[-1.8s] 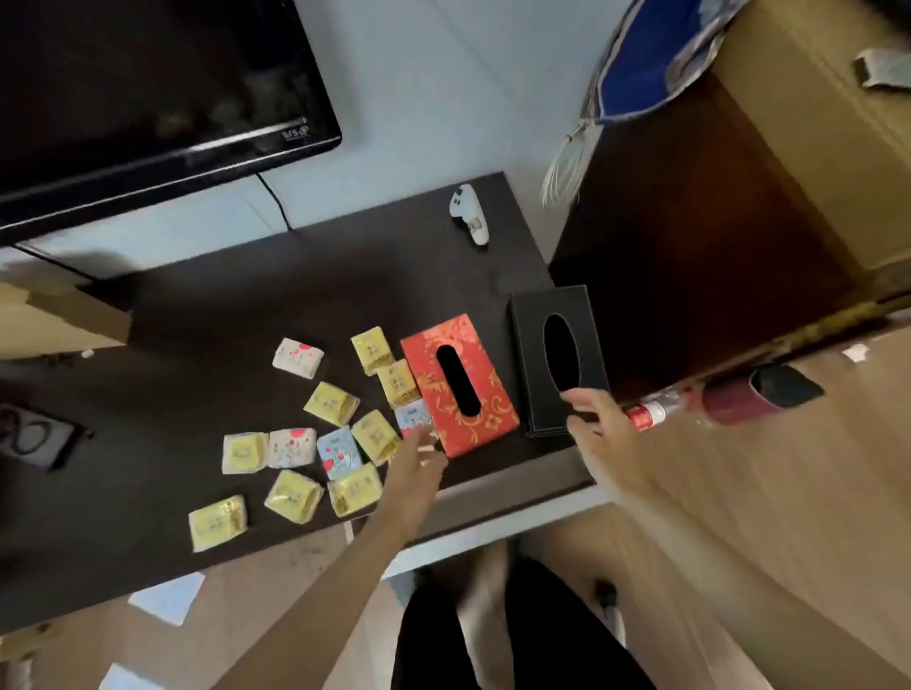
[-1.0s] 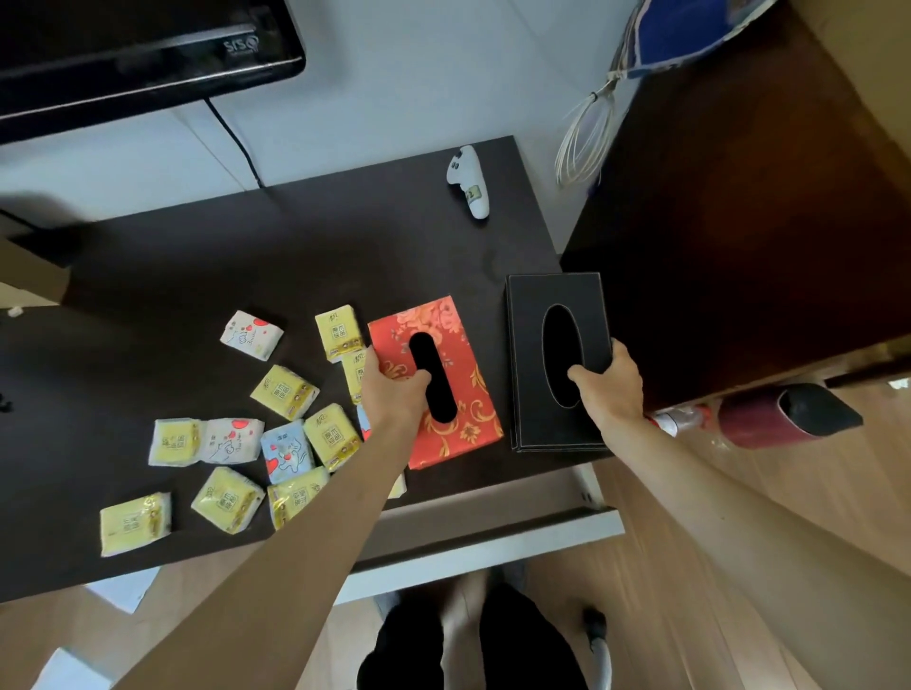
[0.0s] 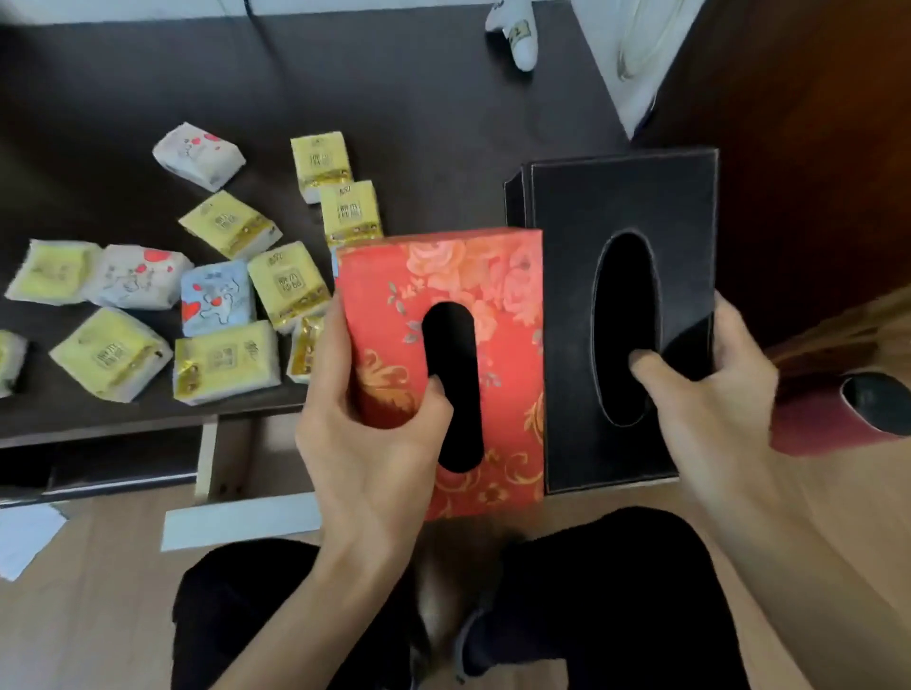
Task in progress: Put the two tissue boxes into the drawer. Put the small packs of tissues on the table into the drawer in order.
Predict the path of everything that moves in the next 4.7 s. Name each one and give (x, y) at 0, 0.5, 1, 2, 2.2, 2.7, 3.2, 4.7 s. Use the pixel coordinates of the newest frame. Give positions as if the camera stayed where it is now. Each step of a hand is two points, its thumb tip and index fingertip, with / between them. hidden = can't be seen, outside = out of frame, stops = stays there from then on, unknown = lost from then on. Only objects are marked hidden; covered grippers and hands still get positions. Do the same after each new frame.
red floral tissue box: (444, 373) (494, 554) (499, 657) (482, 599) (482, 600) (490, 620) (498, 638) outside
black leather tissue box: (621, 320) (620, 449) (651, 577) (606, 542) (607, 549) (612, 528) (615, 526) (556, 520)
yellow tissue pack: (226, 363) (226, 363) (226, 363) (226, 363) (226, 363) (226, 363) (226, 363) (264, 416)
yellow tissue pack: (305, 349) (305, 349) (305, 349) (305, 349) (305, 349) (305, 349) (305, 349) (341, 403)
drawer with silver front: (285, 477) (285, 477) outside (451, 615) (454, 612) (462, 602) (402, 595) (402, 595)
left hand: (447, 369)/(365, 288) (457, 498)/(450, 452) (466, 586)/(442, 522) (473, 501)/(470, 436) (468, 488)/(471, 448) (477, 487)/(488, 463) (488, 510)/(487, 482) (283, 472)/(267, 408)
right hand: (638, 360)/(662, 289) (640, 471)/(654, 421) (662, 581)/(690, 543) (600, 513)/(626, 445) (591, 498)/(597, 415) (598, 470)/(587, 394) (596, 470)/(587, 396) (340, 472)/(332, 402)

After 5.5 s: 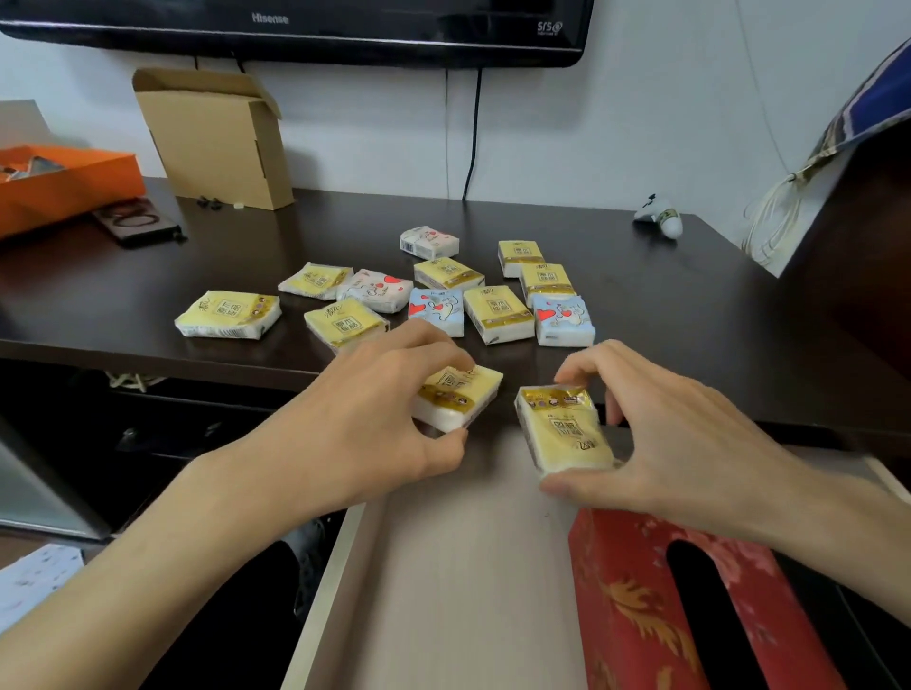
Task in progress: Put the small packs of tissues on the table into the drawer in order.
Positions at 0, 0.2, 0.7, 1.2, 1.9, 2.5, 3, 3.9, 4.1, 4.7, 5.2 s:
yellow tissue pack: (455, 394) (448, 456) (446, 519) (452, 553) (459, 552) (476, 526) stops
yellow tissue pack: (564, 430) (591, 497) (563, 510) (531, 566) (522, 544) (530, 527) (534, 533) stops
yellow tissue pack: (346, 324) (346, 324) (346, 324) (346, 324) (346, 324) (346, 324) (346, 324) (378, 355) (375, 358) (460, 549) (475, 630)
yellow tissue pack: (498, 313) (498, 313) (498, 313) (498, 313) (498, 313) (498, 313) (498, 313) (500, 338) (503, 350) (548, 543) (548, 610)
left hand: (467, 433)/(482, 364) (462, 509)/(484, 427) (455, 566)/(459, 474) (437, 606)/(454, 491) (450, 608)/(452, 522) (473, 570)/(475, 492) (467, 444)/(468, 417) (396, 379)/(374, 303) (391, 387)/(376, 310) (475, 645)/(476, 528) outside/(468, 628)
right hand: (539, 499)/(555, 390) (575, 593)/(559, 439) (588, 531)/(520, 511) (543, 537)/(514, 481) (530, 597)/(524, 526) (534, 567)/(530, 507) (515, 438)/(509, 423) (494, 372)/(487, 295) (493, 380)/(486, 294) (540, 623)/(511, 455) outside/(541, 611)

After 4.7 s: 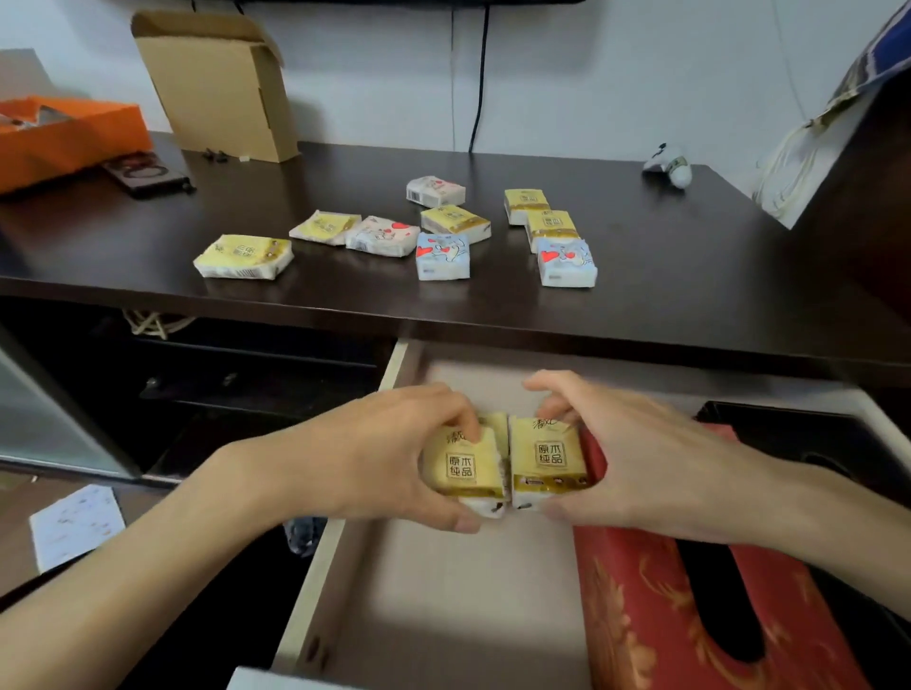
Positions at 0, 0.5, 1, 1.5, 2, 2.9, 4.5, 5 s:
yellow tissue pack: (465, 467) (479, 536) (470, 547) (467, 544) (469, 533) (472, 513) stops
yellow tissue pack: (547, 460) (545, 519) (543, 545) (543, 551) (544, 540) (542, 520) stops
left hand: (478, 533)/(480, 441) (502, 600)/(473, 526) (488, 594)/(474, 525) (475, 553)/(478, 445) (485, 532)/(484, 452) (490, 229)/(465, 213) unknown
right hand: (537, 516)/(513, 377) (524, 571)/(538, 511) (526, 547)/(531, 494) (529, 561)/(560, 480) (525, 548)/(557, 474) (531, 222)/(563, 196) unknown

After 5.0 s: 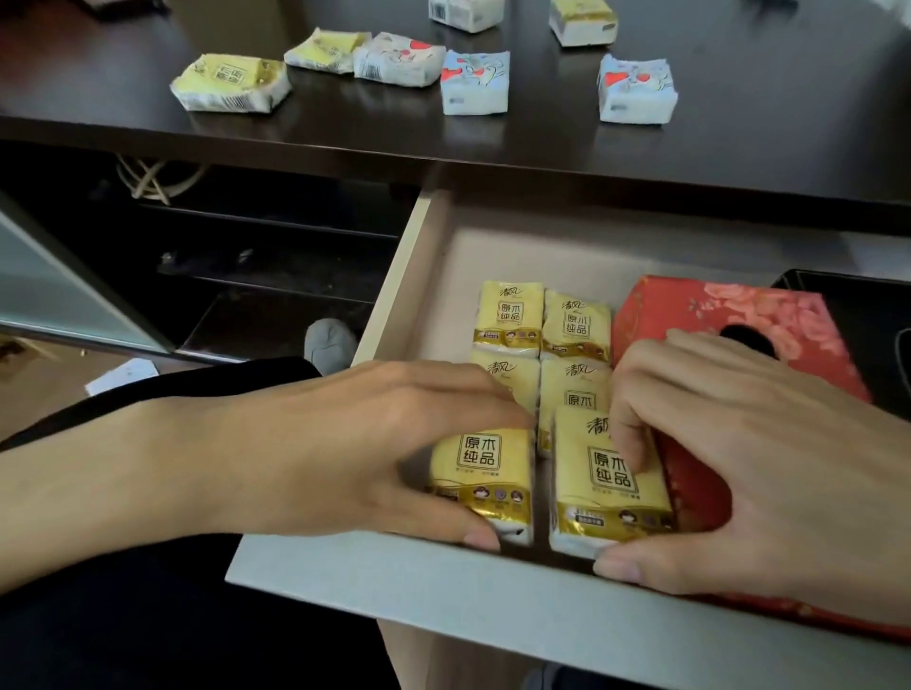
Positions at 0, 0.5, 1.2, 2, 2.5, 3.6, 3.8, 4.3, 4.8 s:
yellow tissue pack: hidden hidden (486, 499) (491, 471) stops
yellow tissue pack: hidden hidden (578, 511) (585, 482) stops
yellow tissue pack: (231, 83) (231, 83) (231, 83) (231, 83) (231, 83) (286, 39) (381, 51) (491, 48) (524, 278)
yellow tissue pack: (584, 20) (584, 20) (584, 20) (584, 20) (584, 20) (584, 20) (584, 20) outside (652, 214)
flat yellow tissue pack: (327, 50) (327, 50) (327, 50) (327, 50) (327, 50) outside (517, 34) stops

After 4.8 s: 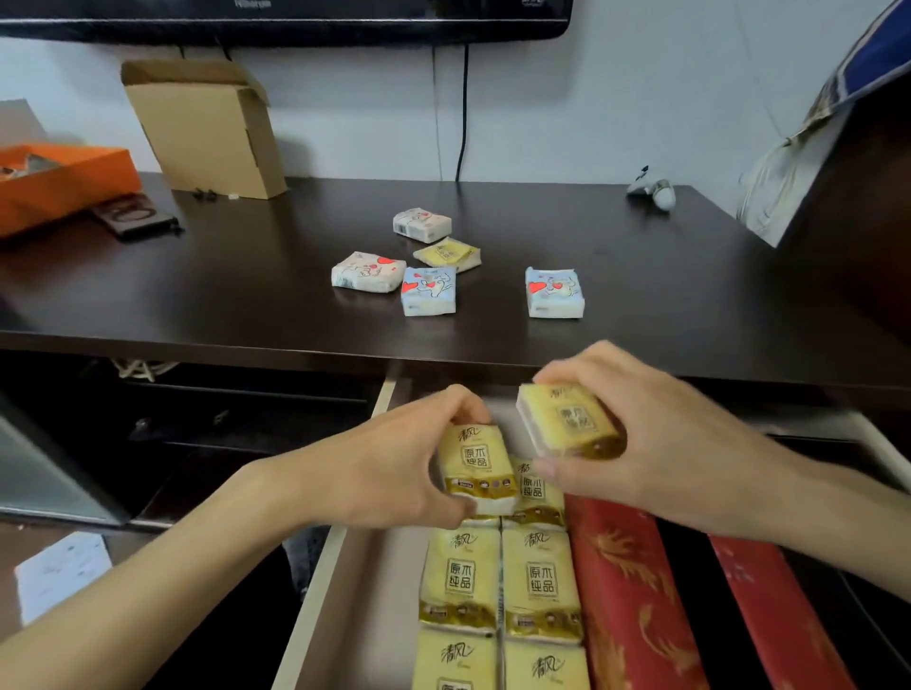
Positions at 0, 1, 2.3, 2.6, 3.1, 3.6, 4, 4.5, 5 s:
yellow tissue pack: (567, 420) (531, 476) stops
blue cartoon tissue pack: (428, 290) (428, 290) (445, 303) (443, 322) (442, 359) (466, 560) (466, 580) (468, 577) (469, 551)
blue cartoon tissue pack: (554, 293) (554, 293) (549, 284) (564, 320) (556, 374) (551, 564) (545, 582) (543, 579) (545, 557)
left hand: (481, 512)/(495, 432) (476, 519)/(500, 429) (456, 328)/(455, 304) (454, 346)/(450, 325) (471, 399)/(461, 298) (481, 634)/(507, 511) (488, 660)/(506, 546) (495, 667)/(507, 546) (436, 346)/(434, 339)
right hand: (533, 469)/(527, 388) (523, 516)/(529, 475) (511, 303)/(522, 252) (566, 349)/(542, 292) (552, 423)/(540, 343) (546, 629)/(516, 537) (529, 643)/(513, 564) (528, 622)/(501, 556) (493, 291)/(485, 290)

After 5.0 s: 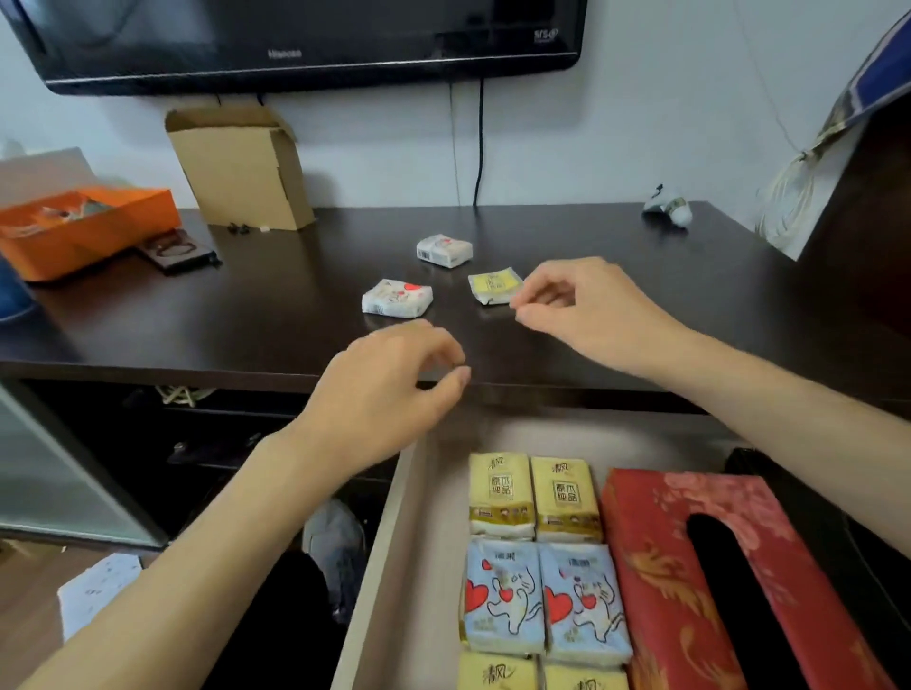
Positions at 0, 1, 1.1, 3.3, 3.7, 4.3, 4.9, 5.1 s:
flat yellow tissue pack: (495, 286) (495, 286) (495, 286) (495, 286) (495, 286) (495, 286) (504, 339) (523, 392)
white cartoon tissue pack: (397, 297) (426, 317) (423, 317) hidden outside outside stops
white cartoon tissue pack: (444, 250) (444, 250) (440, 248) hidden hidden outside stops
left hand: (468, 369)/(464, 362) (439, 329)/(421, 329) (437, 331)/(420, 318) unknown
right hand: (519, 315)/(511, 314) (460, 250)/(466, 253) (445, 254)/(460, 240) unknown

